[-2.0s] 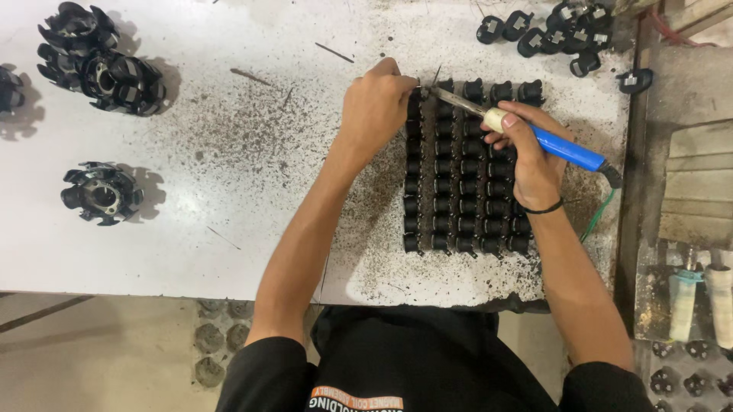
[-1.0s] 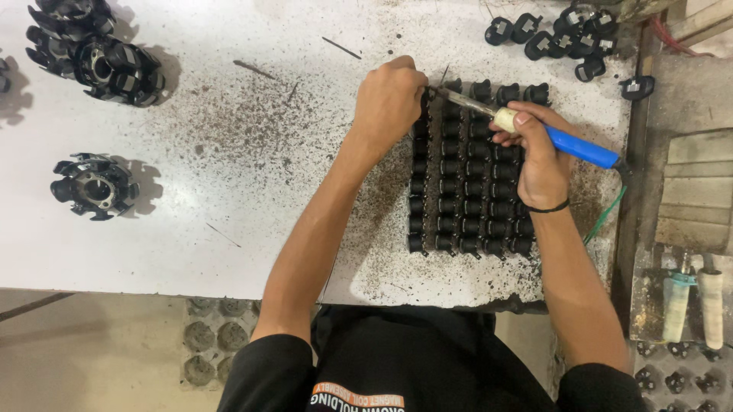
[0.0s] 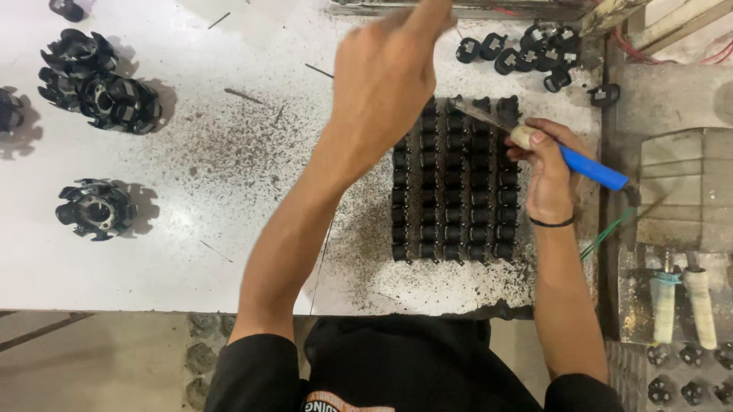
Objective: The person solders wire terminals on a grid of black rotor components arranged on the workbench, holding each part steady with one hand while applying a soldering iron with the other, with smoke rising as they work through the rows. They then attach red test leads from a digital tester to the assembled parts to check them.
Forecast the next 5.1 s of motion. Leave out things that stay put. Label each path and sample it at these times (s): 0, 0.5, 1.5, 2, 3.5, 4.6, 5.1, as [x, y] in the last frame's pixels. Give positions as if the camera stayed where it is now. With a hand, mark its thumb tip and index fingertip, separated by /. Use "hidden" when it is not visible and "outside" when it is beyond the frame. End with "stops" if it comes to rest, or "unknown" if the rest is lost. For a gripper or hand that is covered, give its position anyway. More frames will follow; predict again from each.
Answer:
blue-handled soldering iron: [545, 148] [524, 145] [534, 137] [533, 134] [535, 150] [532, 170] [535, 165]
thin solder wire: [456, 32] [433, 98] [438, 93] [439, 91] [434, 109] [433, 128] hidden
left hand: [424, 32]/[429, 30] [417, 102]/[424, 102] [426, 95]/[428, 99] [432, 87]/[430, 87] [422, 113]/[427, 112] [417, 132]/[425, 128] [419, 134]/[425, 131]
right hand: [538, 133]/[531, 124] [514, 134]/[510, 121] [527, 126]/[519, 115] [529, 122]/[520, 112] [527, 136]/[517, 128] [521, 157]/[512, 147] [527, 152]/[516, 144]

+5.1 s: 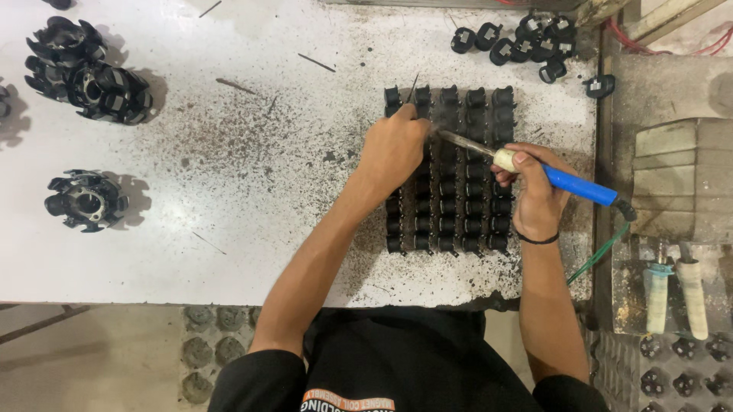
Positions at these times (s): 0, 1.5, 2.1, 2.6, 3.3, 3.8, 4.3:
blue-handled soldering iron: [530, 168] [553, 177] [525, 193] [531, 191] [530, 191] [532, 214] [532, 208]
left hand: [415, 135]/[420, 133] [416, 134]/[417, 126] [419, 149]/[422, 148] [419, 153]/[418, 152] [420, 148]/[423, 145] [415, 165]/[421, 158] [417, 169]/[421, 167]
right hand: [522, 155]/[512, 146] [545, 163]/[534, 152] [517, 181]/[507, 170] [525, 177]/[513, 169] [524, 178]/[514, 167] [527, 202]/[517, 189] [529, 194]/[516, 185]

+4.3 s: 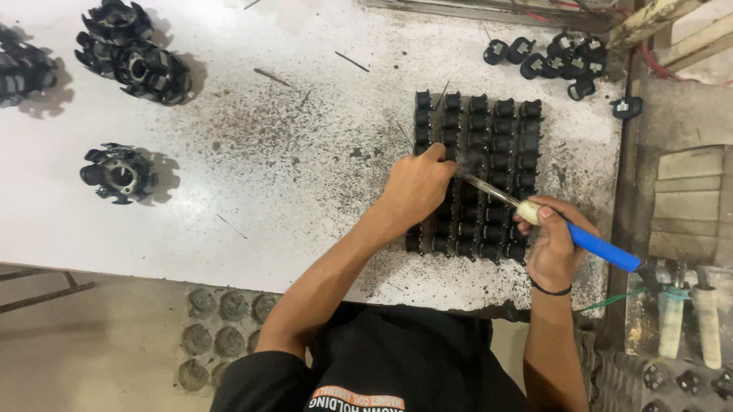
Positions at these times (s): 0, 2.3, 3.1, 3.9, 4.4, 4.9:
blue-handled soldering iron: [551, 223] [558, 227] [546, 246] [547, 248] [575, 258] [546, 273]
thin solder wire: hidden hidden hidden hidden [451, 189] [457, 207]
right hand: [549, 209]/[536, 200] [557, 220]/[548, 203] [539, 237]/[529, 219] [543, 237]/[534, 221] [568, 247]/[559, 229] [540, 265]/[532, 246]

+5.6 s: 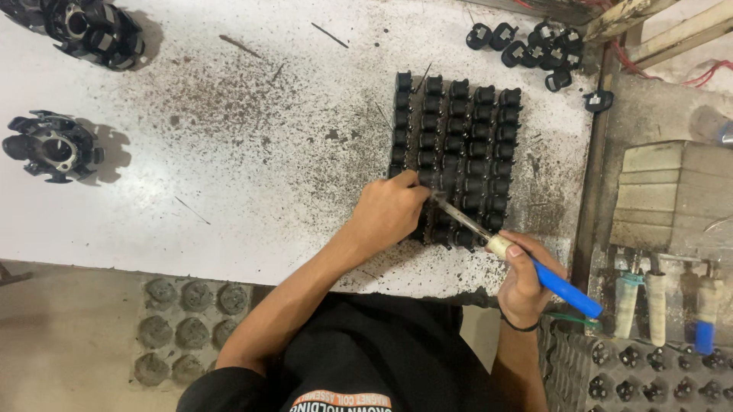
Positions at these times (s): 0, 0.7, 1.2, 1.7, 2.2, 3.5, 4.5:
blue-handled soldering iron: [518, 257] [517, 264] [512, 294] [520, 283] [513, 291] [497, 346] [496, 326]
thin solder wire: hidden hidden [429, 214] hidden hidden [415, 245] [413, 248]
left hand: [414, 202]/[423, 195] [412, 202]/[421, 193] [412, 224]/[421, 214] [412, 230]/[421, 221] [414, 229]/[421, 220] [397, 249]/[412, 240] [399, 255]/[410, 244]
right hand: [518, 251]/[509, 234] [514, 255]/[508, 237] [505, 284]/[502, 265] [519, 274]/[508, 258] [515, 285]/[508, 265] [477, 325]/[479, 308] [484, 314]/[479, 293]

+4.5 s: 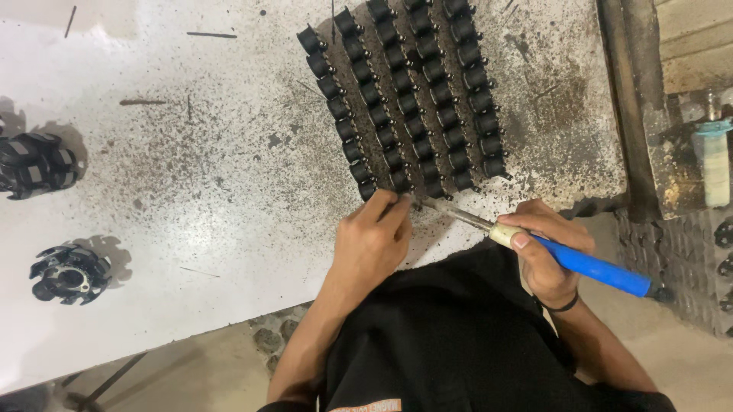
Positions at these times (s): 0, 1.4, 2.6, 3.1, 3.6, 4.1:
blue-handled soldering iron: [536, 246] [562, 245] [565, 253] [564, 242] [566, 248] [568, 250]
left hand: [403, 213]/[409, 198] [388, 213]/[396, 190] [413, 211]/[424, 189] [427, 207]/[437, 191] stops
right hand: [518, 238]/[506, 217] [540, 238]/[532, 218] stops

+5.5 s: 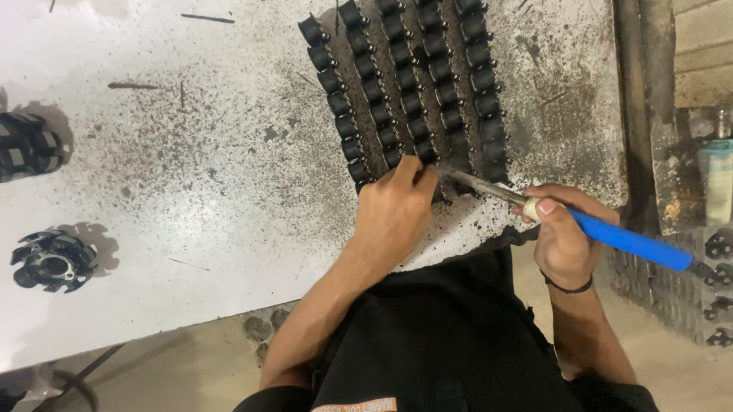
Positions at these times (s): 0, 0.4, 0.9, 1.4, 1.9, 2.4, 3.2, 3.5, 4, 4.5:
blue-handled soldering iron: [567, 220] [566, 227] [562, 228] [562, 213] [560, 195] [568, 193] [589, 181] [561, 175] [564, 156] [568, 156]
thin solder wire: hidden hidden hidden [435, 153] hidden hidden hidden [427, 89] hidden hidden
left hand: [418, 191]/[430, 171] [421, 183]/[433, 169] [422, 178]/[429, 166] [414, 173]/[423, 155] [415, 162]/[429, 143] [421, 163]/[428, 148] [419, 157]/[427, 144] [402, 132]/[413, 108] [410, 135]/[423, 119] [414, 139]/[423, 120]
right hand: [547, 205]/[533, 198] [543, 209]/[535, 197] [540, 209]/[532, 196] [545, 198]/[537, 183] [538, 182]/[530, 173] [549, 177]/[536, 170] [567, 167]/[555, 160] [544, 159]/[540, 149] [542, 141]/[530, 134] [545, 141]/[533, 135]

